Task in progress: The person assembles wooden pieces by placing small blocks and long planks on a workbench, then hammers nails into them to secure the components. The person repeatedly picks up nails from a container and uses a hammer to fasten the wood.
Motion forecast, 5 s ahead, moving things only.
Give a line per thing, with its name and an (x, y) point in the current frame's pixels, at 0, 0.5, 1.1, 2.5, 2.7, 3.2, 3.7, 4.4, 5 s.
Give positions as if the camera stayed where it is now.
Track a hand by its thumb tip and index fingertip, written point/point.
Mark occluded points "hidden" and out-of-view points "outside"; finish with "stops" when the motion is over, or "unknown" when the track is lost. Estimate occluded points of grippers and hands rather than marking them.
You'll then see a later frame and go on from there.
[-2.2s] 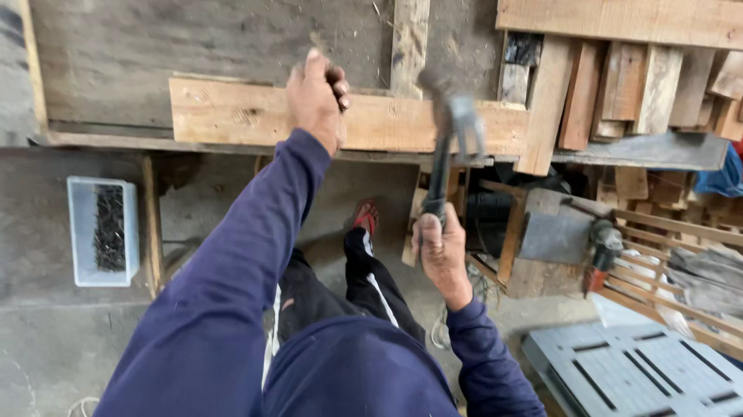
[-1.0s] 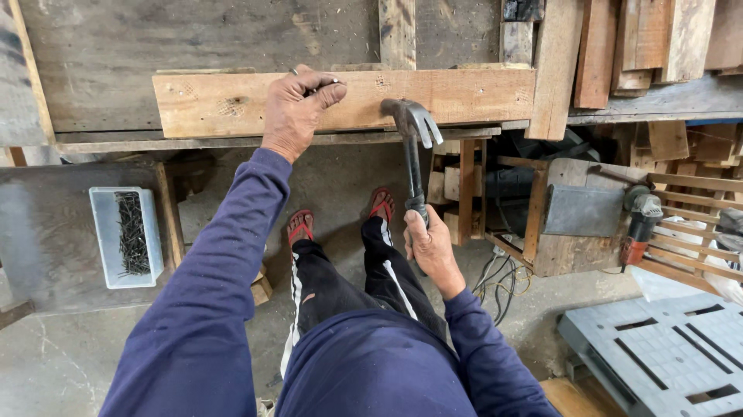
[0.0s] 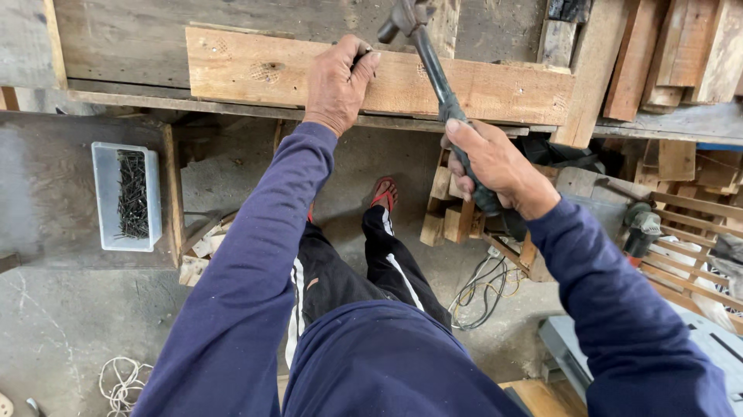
claw hammer: (442, 93) (441, 98) (440, 103) (489, 149) (602, 123) (483, 132) (433, 169) (530, 33) (523, 14)
wooden plank with attached blocks: (381, 81) (381, 81) (381, 81) (378, 79) (380, 79) (381, 81) (383, 81) (389, 89) (354, 84)
single nail: (375, 54) (371, 58) (372, 63) (387, 83) (387, 83) (387, 83) hidden hidden hidden
left hand: (378, 55)/(367, 62) (377, 59)/(366, 65) (378, 54)/(368, 60) (327, 24)/(326, 5) (329, 26)/(325, 9) (329, 28)/(325, 8) (342, 36)/(340, 17) (386, 84)/(356, 69) (394, 74)/(353, 61)
right hand: (456, 111)/(453, 140) (449, 126)/(443, 151) (444, 133)/(437, 152) (469, 206)/(469, 204) (528, 214)/(513, 217) (480, 210)/(464, 206) (420, 210)/(416, 220) (549, 70)/(569, 52) (440, 104)/(440, 94)

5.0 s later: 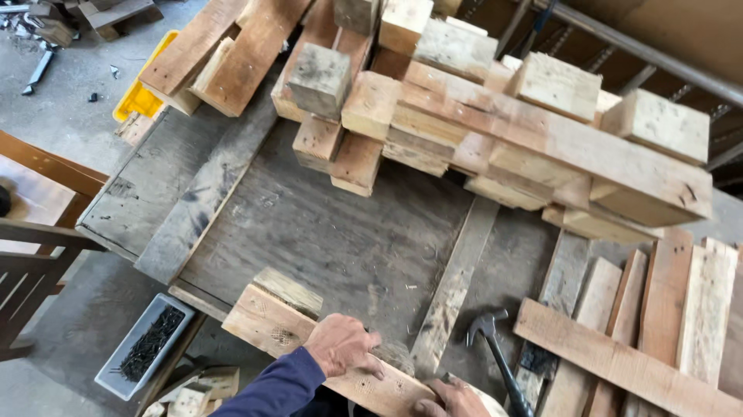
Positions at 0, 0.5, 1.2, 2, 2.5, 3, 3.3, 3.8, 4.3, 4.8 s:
wooden plank with attached blocks: (354, 368) (356, 53) outside outside outside hidden hidden hidden hidden hidden
handful of nails: hidden (316, 153) (327, 211) (322, 212) hidden hidden hidden hidden hidden hidden
left hand: (383, 380)/(362, 347) (348, 141)/(342, 129) (338, 208)/(337, 211) (336, 206)/(338, 210) (315, 209)/(323, 213) (340, 345)/(352, 343) (332, 416)/(342, 415) outside (223, 308)/(214, 307) (210, 304)/(224, 302)
right hand: (420, 400)/(425, 387) (436, 93)/(450, 89) outside outside (267, 194)/(267, 182) (296, 388)/(291, 379) outside (272, 416)/(272, 411) (214, 318)/(221, 299) (223, 300)/(225, 282)

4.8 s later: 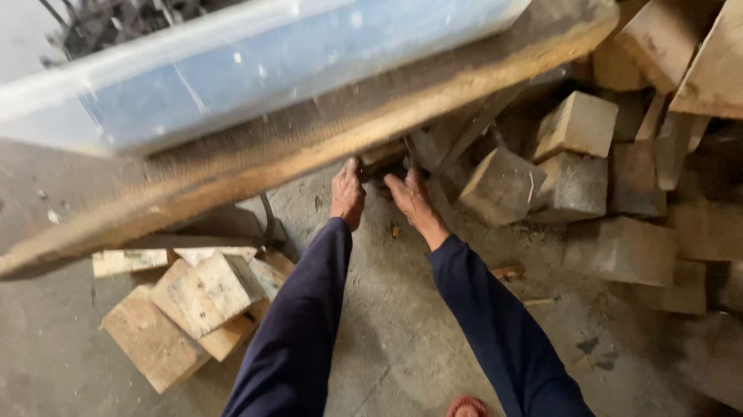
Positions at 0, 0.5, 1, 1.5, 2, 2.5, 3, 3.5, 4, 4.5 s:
pale weathered wood block: hidden (389, 150) (431, 200) (426, 217) (418, 322) hidden hidden hidden hidden hidden
dark brown wood block: hidden (387, 176) (389, 238) (383, 242) (498, 277) outside hidden hidden hidden hidden
yellowish wood block: (383, 160) (391, 190) hidden hidden hidden hidden hidden hidden hidden hidden
left hand: (353, 143)/(371, 162) (363, 197)/(367, 187) (367, 262)/(391, 265) (360, 211)/(400, 219) (360, 290)/(403, 285) unknown
right hand: (378, 154)/(396, 127) (406, 204)/(415, 174) (459, 262)/(454, 242) (427, 248)/(431, 210) (456, 347)/(470, 271) unknown

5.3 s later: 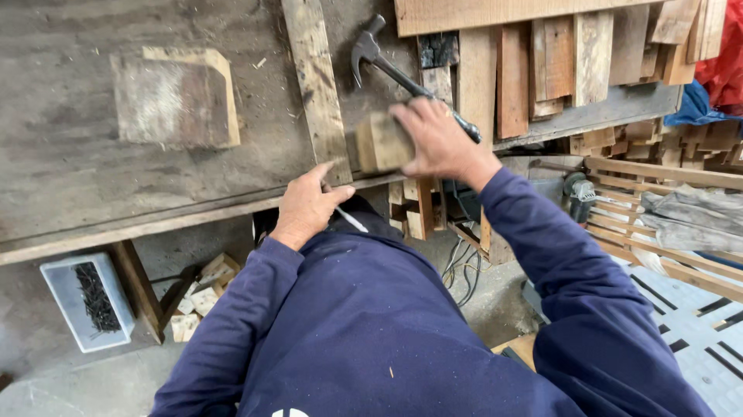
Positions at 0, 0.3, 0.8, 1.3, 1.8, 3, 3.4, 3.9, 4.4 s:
pale weathered wood block: (385, 142) (387, 156) (414, 147) stops
dark brown wood block: (172, 102) (172, 102) (172, 102) (265, 99) (246, 127) (283, 142) (283, 142) (283, 142) (291, 177)
yellowish wood block: (221, 70) (221, 70) (221, 70) (221, 70) (192, 79) (186, 143) (141, 146) (191, 189) (175, 197)
left hand: (354, 189)/(335, 158) (364, 186)/(341, 162) (226, 159)/(136, 154) (219, 163)/(158, 127) (197, 59)/(157, 40) (192, 141)/(149, 142) (112, 139)/(139, 129) (188, 224)/(194, 155) (196, 240)/(188, 156)
right hand: (399, 180)/(389, 108) (406, 179)/(393, 121) (300, 186)/(285, 81) (293, 148)/(294, 57) (272, 166)/(258, 93) (310, 171)/(289, 108) (308, 168)/(287, 106) (306, 170)/(293, 108) (325, 200)/(297, 152)

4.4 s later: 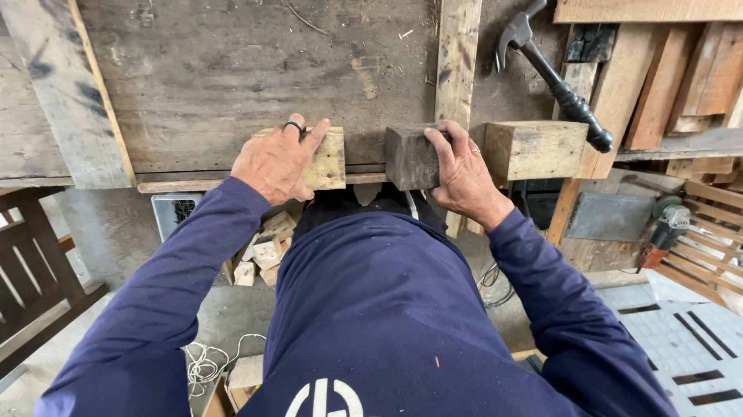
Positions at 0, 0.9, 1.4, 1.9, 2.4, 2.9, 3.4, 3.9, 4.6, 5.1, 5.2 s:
yellowish wood block: (311, 159) (298, 175) (292, 122) (288, 97) (315, 101) (303, 139) (289, 156) (319, 151) hidden hidden hidden
light wooden plank: (650, 9) (650, 9) (650, 9) (650, 9) (650, 9) (650, 9) (650, 9) (650, 9) outside outside (726, 20)
left hand: (311, 201)/(322, 119) (302, 217)/(275, 177) (275, 112)/(271, 98) (259, 43)/(273, 63) (363, 159)/(355, 158) (278, 144)/(272, 137) (256, 180)/(245, 171) (498, 85)/(509, 85) (615, 30)/outside outside outside
right hand: (434, 184)/(424, 131) (341, 213)/(342, 168) (331, 94)/(344, 89) (313, 36)/(314, 56) (260, 130)/(240, 136) (326, 127)/(321, 113) (314, 154)/(305, 119) (535, 107)/(537, 91) (712, 30)/(691, 31) outside outside

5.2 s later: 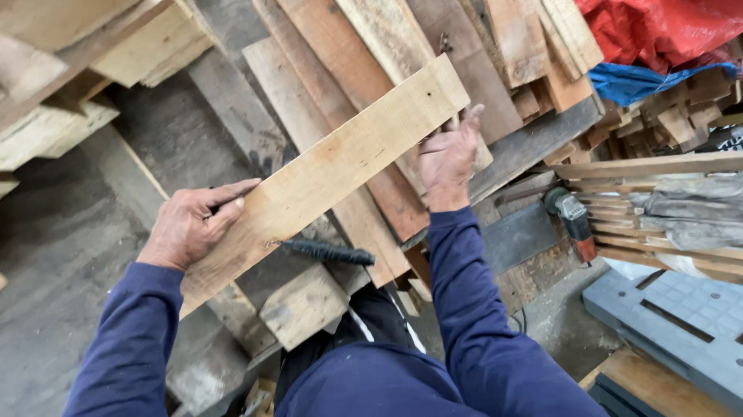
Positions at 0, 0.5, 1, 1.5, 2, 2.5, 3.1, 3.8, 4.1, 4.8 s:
claw hammer: (304, 248) (304, 248) (304, 248) (304, 248) (304, 248) (304, 248) (304, 248) (290, 232) (296, 214) (402, 352)
handful of nails: hidden hidden hidden hidden hidden hidden hidden (296, 352) (311, 363) (307, 297)
pale weathered wood block: (304, 306) (317, 310) (330, 314) (343, 318) (337, 298) (336, 297) (336, 292) hidden hidden hidden
light wooden plank: (319, 180) (250, 315) (225, 348) (205, 364) (204, 367) (203, 370) (207, 372) (197, 379) stops
left hand: (242, 203)/(254, 181) (178, 339)/(169, 344) (184, 371)/(139, 354) (329, 318)/(292, 277) (318, 317)/(288, 285) (319, 317)/(289, 285) (320, 321)/(288, 287) (270, 341)/(276, 330) (289, 346)/(298, 334) (329, 295)/(329, 291)
right hand: (477, 104)/(454, 86) (385, 246)/(386, 246) (355, 279)/(359, 271) (339, 308)/(327, 256) (333, 304)/(318, 250) (334, 307)/(315, 251) (330, 309)/(315, 252) (334, 239)/(325, 221) (330, 223)/(330, 206) (395, 389)/(399, 390)

